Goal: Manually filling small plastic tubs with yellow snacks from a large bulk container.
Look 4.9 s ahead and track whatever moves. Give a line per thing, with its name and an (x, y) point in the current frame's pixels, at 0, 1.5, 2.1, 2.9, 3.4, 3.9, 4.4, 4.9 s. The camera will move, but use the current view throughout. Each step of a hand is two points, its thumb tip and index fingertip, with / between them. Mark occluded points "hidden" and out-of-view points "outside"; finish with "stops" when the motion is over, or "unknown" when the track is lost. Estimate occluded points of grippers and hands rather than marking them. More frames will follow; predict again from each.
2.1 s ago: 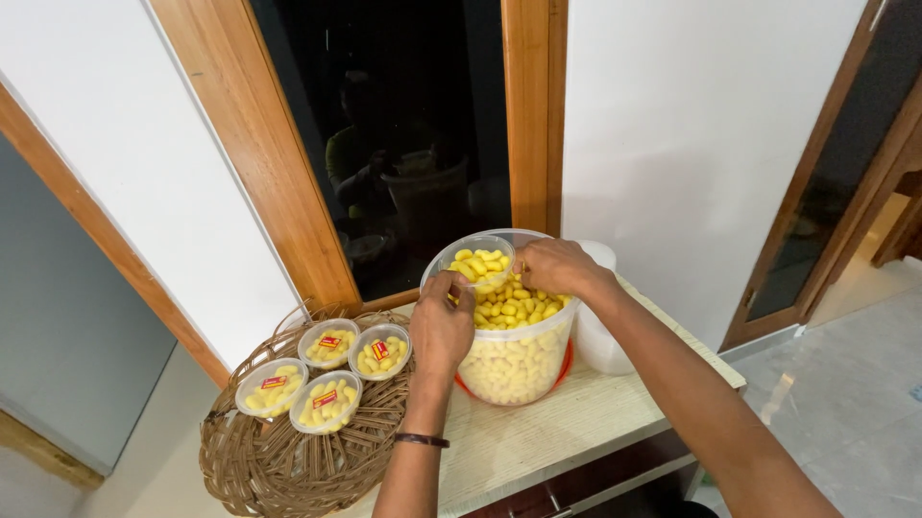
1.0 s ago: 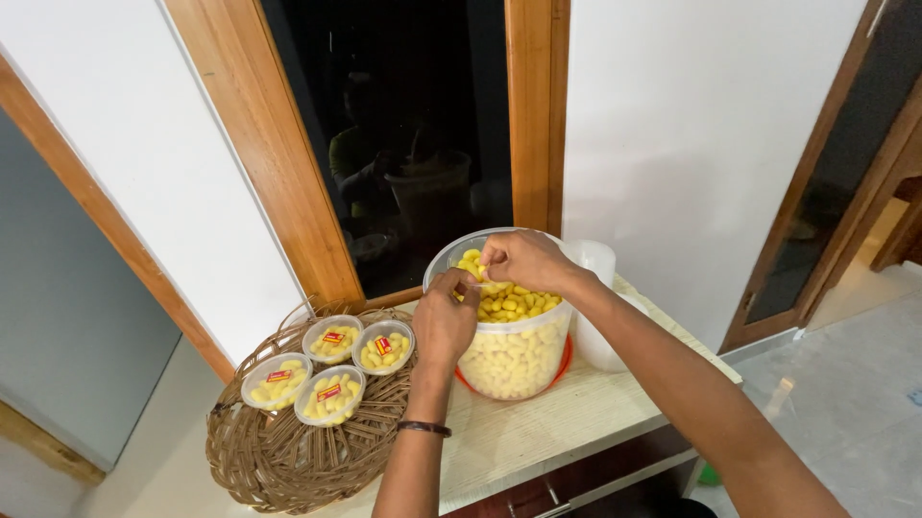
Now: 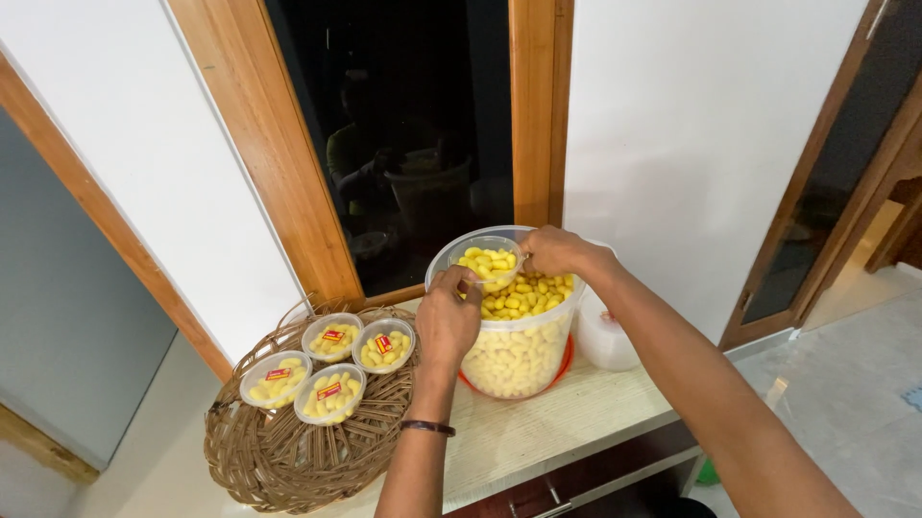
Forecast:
right hand: (522, 270)/(519, 271) (487, 256)/(488, 254) (490, 257)/(489, 255) (522, 237)/(516, 230) (535, 251)/(531, 259) (536, 263)/(538, 255) (542, 266)/(539, 264) (537, 264)/(534, 264)

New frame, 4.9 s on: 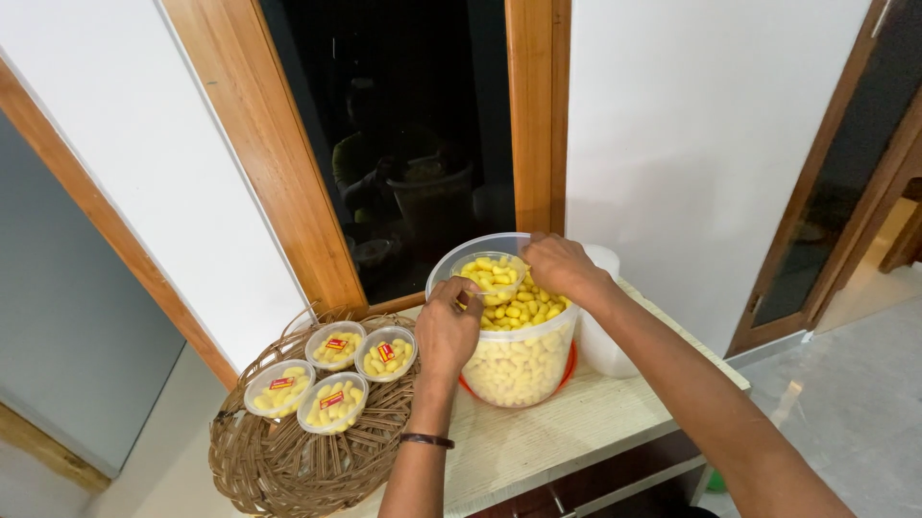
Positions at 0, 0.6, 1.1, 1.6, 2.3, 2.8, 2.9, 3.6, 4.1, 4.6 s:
yellow snack piece: hidden hidden hidden hidden hidden hidden hidden (502, 256) (498, 275) hidden
right hand: (535, 269)/(533, 269) (519, 256)/(495, 260) (513, 262)/(502, 272) (520, 250)/(498, 243) (531, 272)/(534, 272) (546, 277)/(544, 275) (545, 277)/(545, 275) (506, 254)/(506, 253) (499, 277)/(505, 275) (501, 253)/(501, 262)

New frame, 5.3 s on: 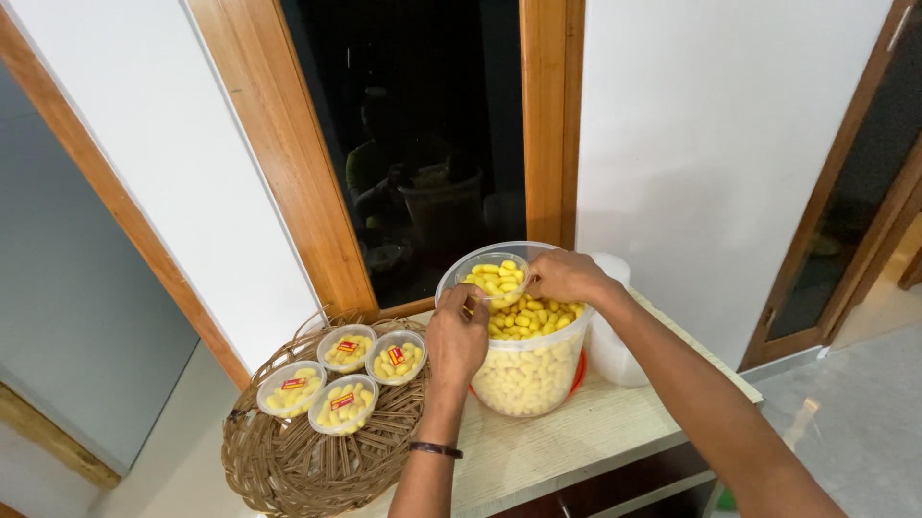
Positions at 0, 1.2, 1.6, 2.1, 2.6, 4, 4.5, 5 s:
yellow snack piece: hidden (522, 249) (510, 273) (509, 277) (508, 275) hidden hidden hidden
right hand: (526, 294)/(526, 293) (530, 260)/(517, 246) (519, 279)/(515, 271) (515, 282)/(516, 282) (515, 277)/(517, 279) (519, 297)/(526, 294) (517, 312)/(523, 300) (532, 278)/(530, 266)

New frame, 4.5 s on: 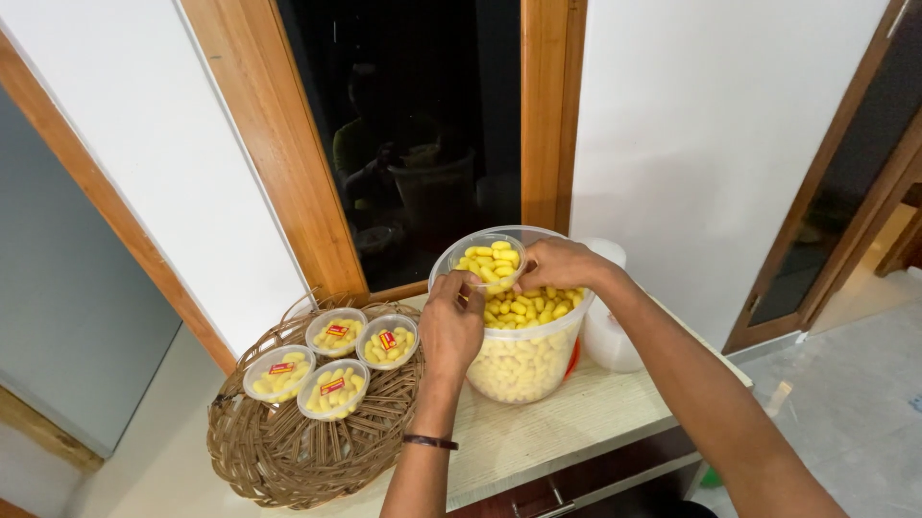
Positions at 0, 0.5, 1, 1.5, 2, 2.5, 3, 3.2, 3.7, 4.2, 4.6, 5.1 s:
clear round lid with red label: hidden hidden hidden hidden hidden (625, 313) (625, 313) (625, 312) (626, 298) (656, 264) (598, 233) (502, 252)
yellow snack piece: hidden hidden (513, 236) (474, 265) hidden hidden hidden hidden hidden hidden hidden hidden
right hand: (511, 297)/(517, 285) (527, 262)/(525, 250) (518, 238)/(520, 224) (478, 269)/(482, 260) (489, 272)/(489, 269) (599, 244)/(599, 227) (596, 334)/(607, 303) (596, 331)/(609, 304) (613, 302)/(611, 286) (653, 248)/(638, 244) (622, 208)/(578, 205) (481, 276)/(479, 249)

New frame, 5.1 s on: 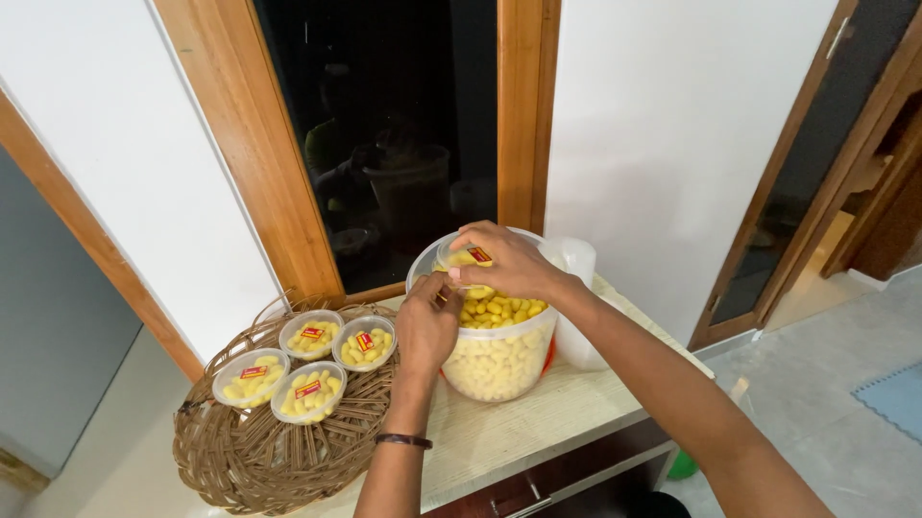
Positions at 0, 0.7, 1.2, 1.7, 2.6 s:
left hand: (460, 294)/(460, 290) (456, 292)/(456, 286) (452, 292)/(451, 285) (450, 290)/(426, 256) (452, 277)/(441, 256)
right hand: (452, 279)/(449, 252) (483, 235)/(478, 215) (474, 240)/(473, 239) (476, 241)/(473, 229) (476, 247)/(470, 229)

